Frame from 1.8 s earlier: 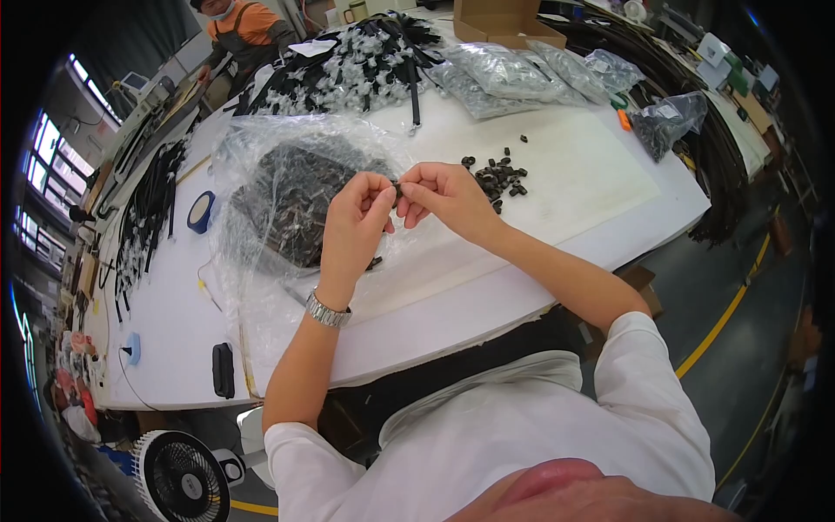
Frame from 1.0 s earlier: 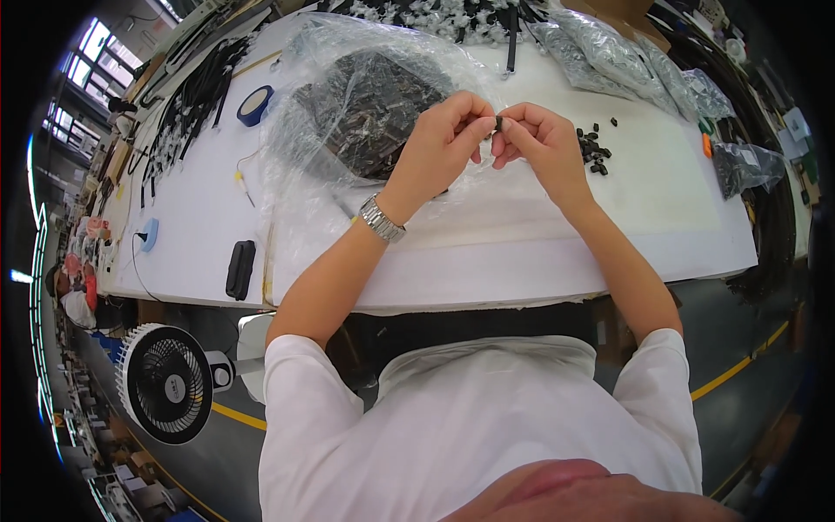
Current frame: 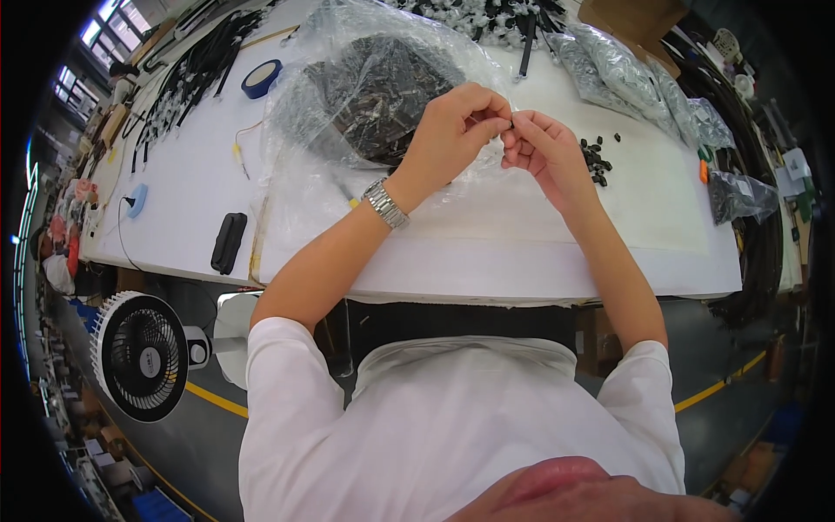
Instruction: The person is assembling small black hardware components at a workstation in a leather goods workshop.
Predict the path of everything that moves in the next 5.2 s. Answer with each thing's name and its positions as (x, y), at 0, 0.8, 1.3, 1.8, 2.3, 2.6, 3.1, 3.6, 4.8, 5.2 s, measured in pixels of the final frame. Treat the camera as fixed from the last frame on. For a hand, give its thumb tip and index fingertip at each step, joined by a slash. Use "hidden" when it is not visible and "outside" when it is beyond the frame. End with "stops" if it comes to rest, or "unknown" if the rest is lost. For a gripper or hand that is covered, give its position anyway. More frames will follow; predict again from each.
small black hardware piece: hidden (453, 156) (472, 129) (482, 133) (492, 134) (498, 141) (501, 136) (500, 139) (498, 139) (492, 136)
left hand: (501, 120)/(502, 116) (449, 156)/(456, 148) (461, 133)/(465, 128) (475, 127)/(477, 133) (486, 124)/(492, 136) (490, 128)/(494, 139) (492, 122)/(498, 134) (493, 127)/(499, 141) (491, 130)/(496, 140) (489, 137)/(493, 140)
right hand: (521, 118)/(509, 125) (488, 150)/(488, 139) (488, 136)/(487, 125) (493, 129)/(485, 128) (502, 120)/(496, 124) (506, 125)/(498, 129) (508, 122)/(501, 125) (508, 122)/(503, 127) (504, 122)/(497, 124) (495, 128)/(485, 130)

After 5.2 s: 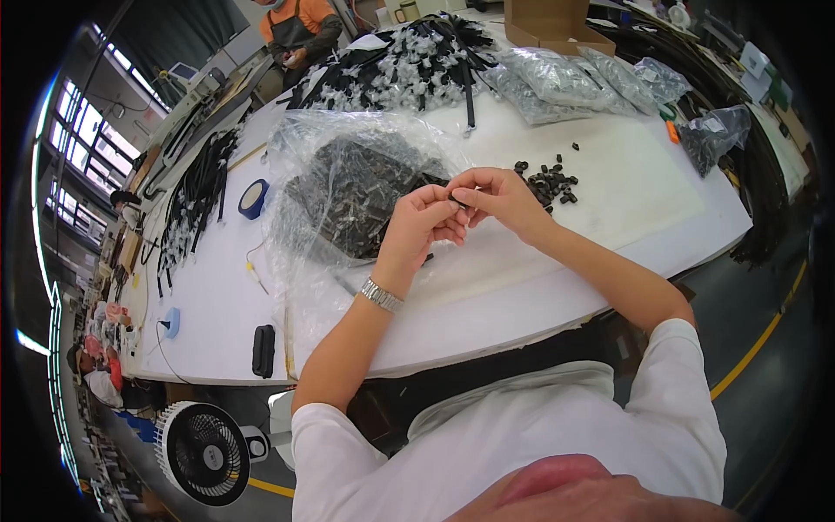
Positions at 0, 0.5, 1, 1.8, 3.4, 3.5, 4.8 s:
left hand: (456, 203)/(460, 203) (448, 198)/(448, 198) (449, 203)/(450, 193) (451, 204)/(453, 210) (454, 207)/(449, 211) (447, 209)/(443, 213) (459, 208)/(457, 207)
right hand: (457, 194)/(450, 197) (459, 193)/(460, 196) (460, 198)/(465, 203) (455, 196)/(460, 200) (460, 190)/(457, 201) (454, 193)/(451, 204) (466, 205)/(467, 206)

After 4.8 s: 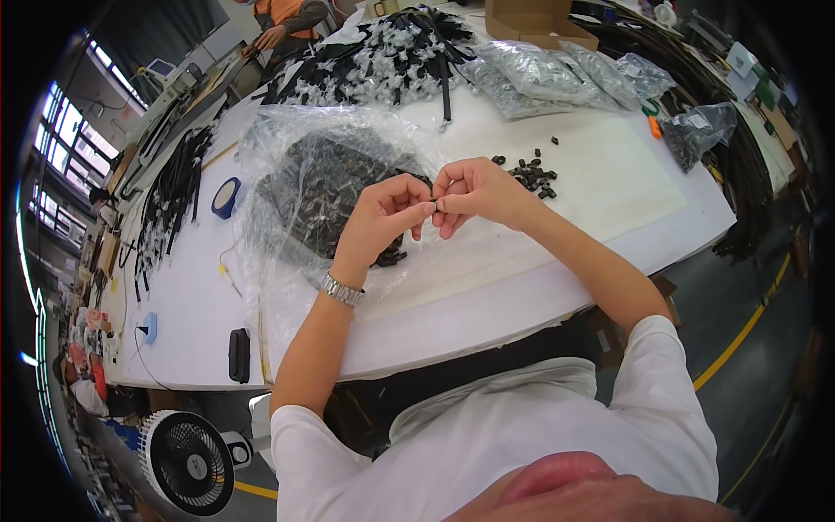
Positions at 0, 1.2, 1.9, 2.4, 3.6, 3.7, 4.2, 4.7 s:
small black hardware piece: (434, 202) (434, 191) (419, 196) (437, 190) (442, 181) (442, 176) (439, 175) (444, 168)
left hand: (432, 206)/(430, 205) (428, 193)/(437, 188) (417, 199)/(414, 194) (429, 195)/(422, 192) (435, 197)/(429, 196) (434, 189)/(426, 189) stops
right hand: (440, 202)/(441, 203) (448, 191)/(437, 181) (430, 205)/(422, 190) (448, 190)/(436, 181) (449, 179)/(441, 181) (450, 175)/(442, 177) (449, 174)/(443, 175) (451, 167)/(445, 167)

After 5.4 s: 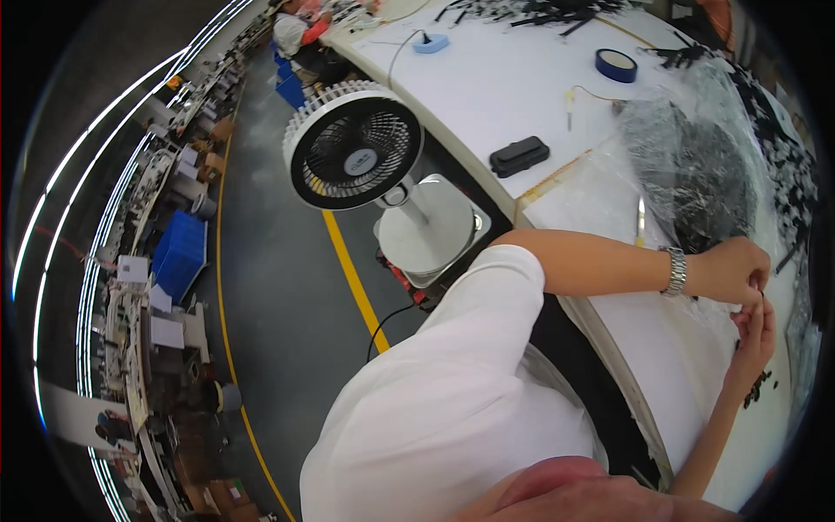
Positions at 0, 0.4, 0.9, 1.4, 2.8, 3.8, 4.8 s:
small black hardware piece: (761, 292) (751, 283) (752, 284) (743, 293) (745, 283) hidden hidden
left hand: (750, 293)/(749, 285) (751, 276)/(749, 274) (751, 278)/(749, 276) (745, 281)/(742, 283) (744, 290)/(743, 289) (725, 274)/(730, 271) (709, 288)/(714, 285)
right hand: (756, 302)/(751, 290) (755, 292)/(747, 281) (754, 294)/(745, 285) (741, 294)/(728, 289) (748, 291)/(737, 291) outside (719, 300)/(721, 301)

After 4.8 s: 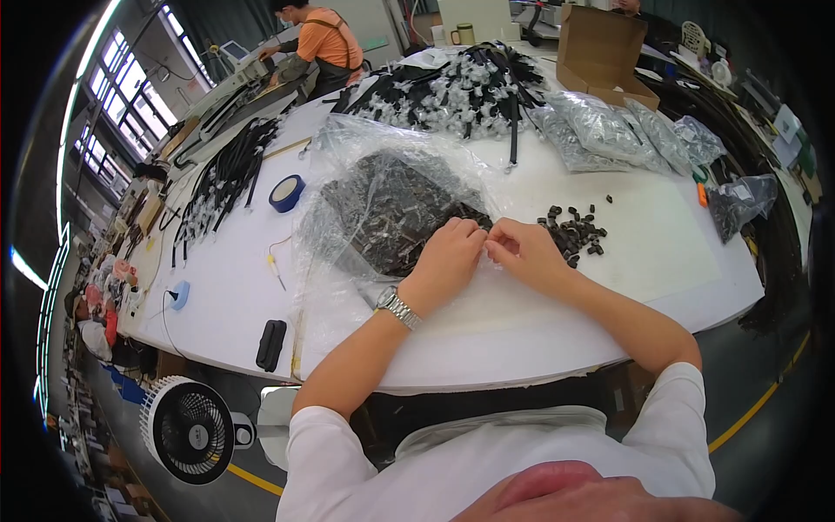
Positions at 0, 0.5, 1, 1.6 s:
left hand: (477, 252)/(479, 245) (450, 238)/(458, 234) (453, 240)/(451, 237) (474, 221)/(476, 217)
right hand: (491, 248)/(494, 246) (494, 260)/(490, 254) (487, 269)/(486, 265) (498, 243)/(492, 234)

